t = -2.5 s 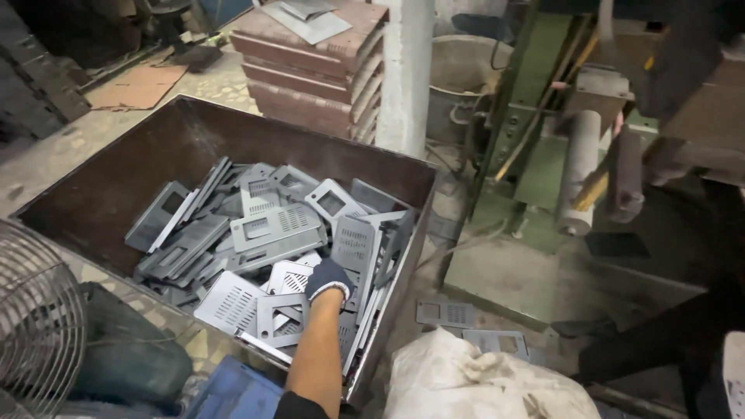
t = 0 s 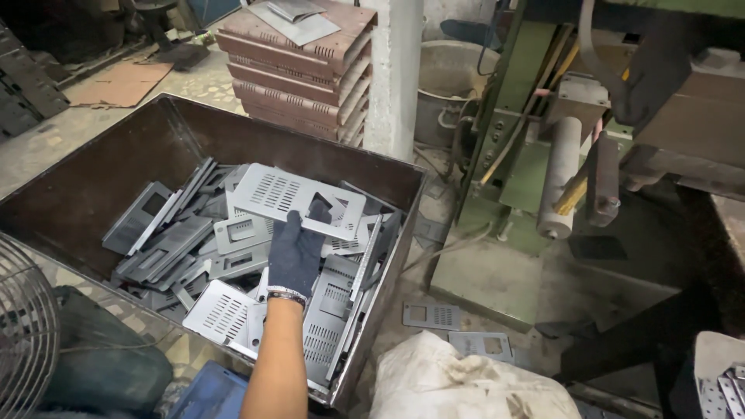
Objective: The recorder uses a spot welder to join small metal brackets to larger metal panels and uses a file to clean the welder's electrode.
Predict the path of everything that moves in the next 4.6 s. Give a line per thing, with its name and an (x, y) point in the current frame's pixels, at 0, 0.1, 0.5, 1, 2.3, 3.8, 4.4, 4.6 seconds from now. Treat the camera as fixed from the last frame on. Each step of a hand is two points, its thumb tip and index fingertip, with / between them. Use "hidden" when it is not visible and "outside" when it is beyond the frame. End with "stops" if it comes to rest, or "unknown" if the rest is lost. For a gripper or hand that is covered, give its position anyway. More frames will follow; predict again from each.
gray slotted metal panel with square cutout: (299, 201) (297, 203) (305, 191) (472, 256) (556, 256) (562, 261) (575, 221) (585, 183)
small metal hinge bracket: hidden hidden hidden hidden (588, 298) (603, 308) (623, 259) (631, 211)
left hand: (293, 213)/(294, 197) (296, 215)/(293, 196) (308, 212)/(306, 193) (460, 278)/(463, 250) (554, 290)/(557, 270) (548, 291)/(554, 279) (565, 249)/(563, 238) (577, 205)/(570, 205)

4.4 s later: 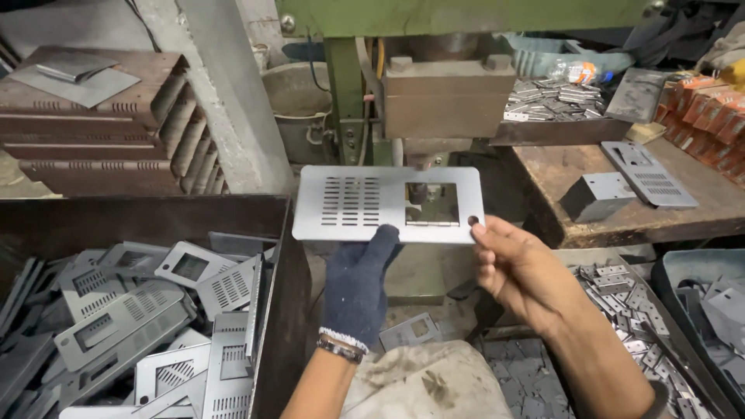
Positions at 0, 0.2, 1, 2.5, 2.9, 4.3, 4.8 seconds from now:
gray slotted metal panel with square cutout: (389, 205) (388, 169) (375, 167) (372, 165) (358, 171) (413, 296) (478, 240)
small metal hinge bracket: (432, 223) (427, 181) hidden hidden hidden (399, 318) (448, 260)
small square metal plate: hidden hidden hidden hidden hidden (522, 195) (477, 270)
left hand: (386, 233)/(387, 222) (386, 190)/(387, 191) (374, 182)/(375, 186) (326, 183)/(333, 181) (334, 186)/(342, 177) (391, 335)/(399, 309) (446, 273)/(457, 250)
right hand: (480, 228)/(469, 225) (473, 182)/(471, 185) (461, 175)/(458, 177) (458, 183)/(453, 183) (551, 188)/(565, 186) (527, 219)/(553, 179) (496, 268)/(519, 218)

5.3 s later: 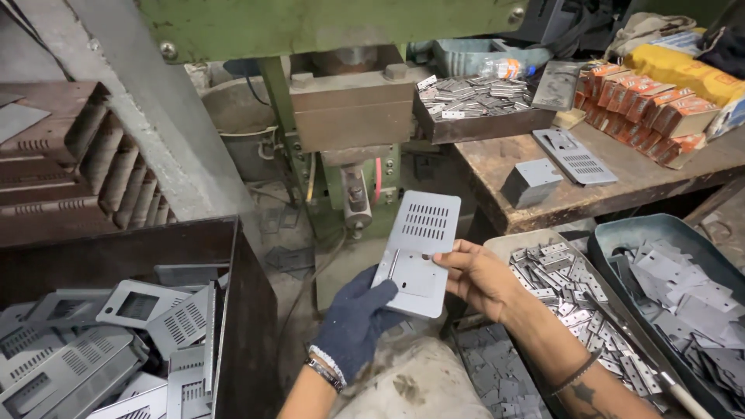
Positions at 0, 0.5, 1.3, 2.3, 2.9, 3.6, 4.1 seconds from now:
gray slotted metal panel with square cutout: (417, 253) (413, 244) (415, 239) (412, 216) (367, 197) (365, 183) (367, 184)
small metal hinge bracket: (391, 265) (384, 261) (386, 258) (385, 231) (342, 199) (343, 188) (345, 190)
small square metal plate: (416, 275) (410, 271) (412, 267) (411, 242) (370, 204) (368, 190) (370, 191)
left hand: (388, 283)/(397, 267) (383, 283)/(388, 268) (381, 280)/(386, 263) (381, 254)/(388, 242) (345, 216)/(347, 205) (354, 218)/(350, 195) (356, 218)/(349, 193)
right hand: (437, 256)/(434, 250) (433, 256)/(432, 247) (434, 255)/(429, 245) (436, 223)/(429, 211) (392, 178)/(388, 172) (390, 166)/(383, 166) (390, 166)/(388, 165)

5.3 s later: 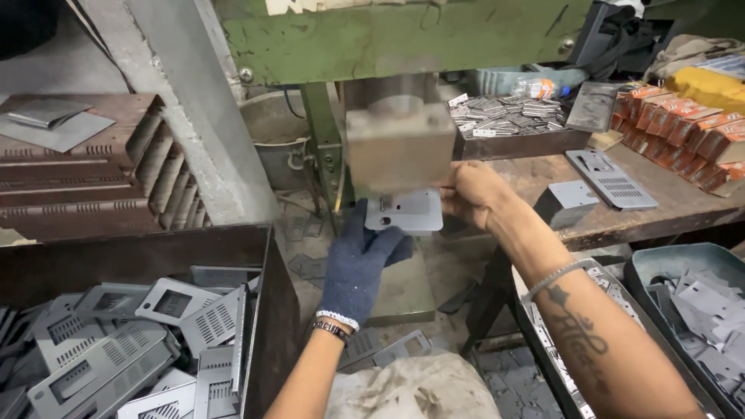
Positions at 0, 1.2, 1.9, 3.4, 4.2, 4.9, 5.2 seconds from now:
flat metal hand file: (680, 385) (680, 385) (637, 298) (384, 201) (410, 220) (404, 238) (382, 192)
left hand: (393, 234)/(382, 204) (293, 313)/(284, 299) (294, 292)/(291, 281) (348, 181)/(348, 161) (361, 196)/(378, 202) (378, 224)/(370, 206) (356, 171)/(355, 156)
right hand: (435, 174)/(429, 174) (675, 318)/(674, 303) (644, 343)/(650, 323) (419, 233)/(416, 221) (469, 284)/(456, 254) (459, 310)/(432, 262) (413, 229)/(403, 211)

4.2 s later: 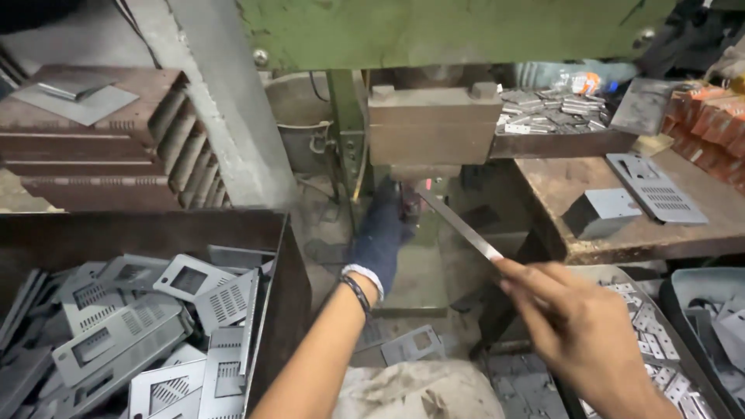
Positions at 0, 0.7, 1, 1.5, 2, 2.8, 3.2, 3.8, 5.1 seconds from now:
flat metal hand file: (459, 225) (445, 244) (421, 188) (421, 202) (415, 201) (441, 222) (434, 194) (430, 227) (466, 219)
left hand: (390, 186)/(407, 194) (404, 217)/(397, 197) (385, 159)/(384, 143) (386, 171)/(385, 149) (382, 165)/(383, 150) (398, 179)/(388, 159) (396, 173)/(392, 163) (390, 185)/(386, 178) (385, 192)/(383, 208)
right hand: (506, 293)/(494, 259) (491, 319)/(467, 266) (446, 228)/(437, 207) (440, 241)/(429, 215) (442, 251)/(426, 212) (480, 308)/(454, 243) (467, 263)/(449, 222) (468, 289)/(451, 249) (512, 238)/(498, 218)

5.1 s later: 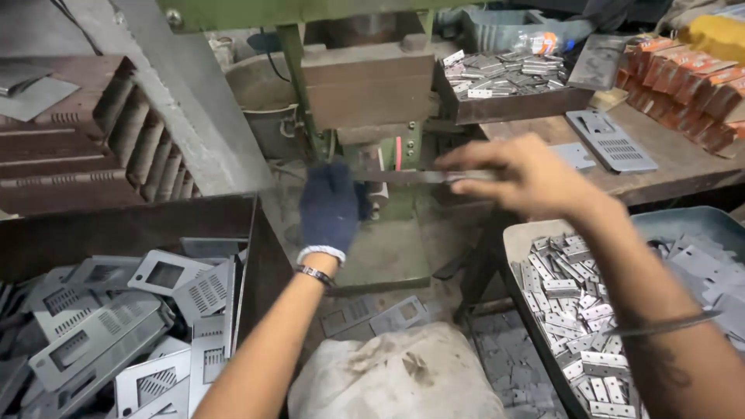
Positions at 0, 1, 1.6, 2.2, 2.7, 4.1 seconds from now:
flat metal hand file: (413, 177) (339, 178) (376, 170) (394, 158) (346, 159) (356, 160)
left hand: (340, 162)/(343, 179) (291, 191)/(297, 188) (318, 176)/(323, 169) (334, 156)/(338, 163) (294, 167)/(297, 165) (317, 177)/(313, 171)
right hand: (458, 191)/(445, 174) (393, 175)/(404, 168) (426, 170)/(439, 172) (445, 157)/(460, 164) (399, 159)/(415, 164) (408, 162)/(429, 156)

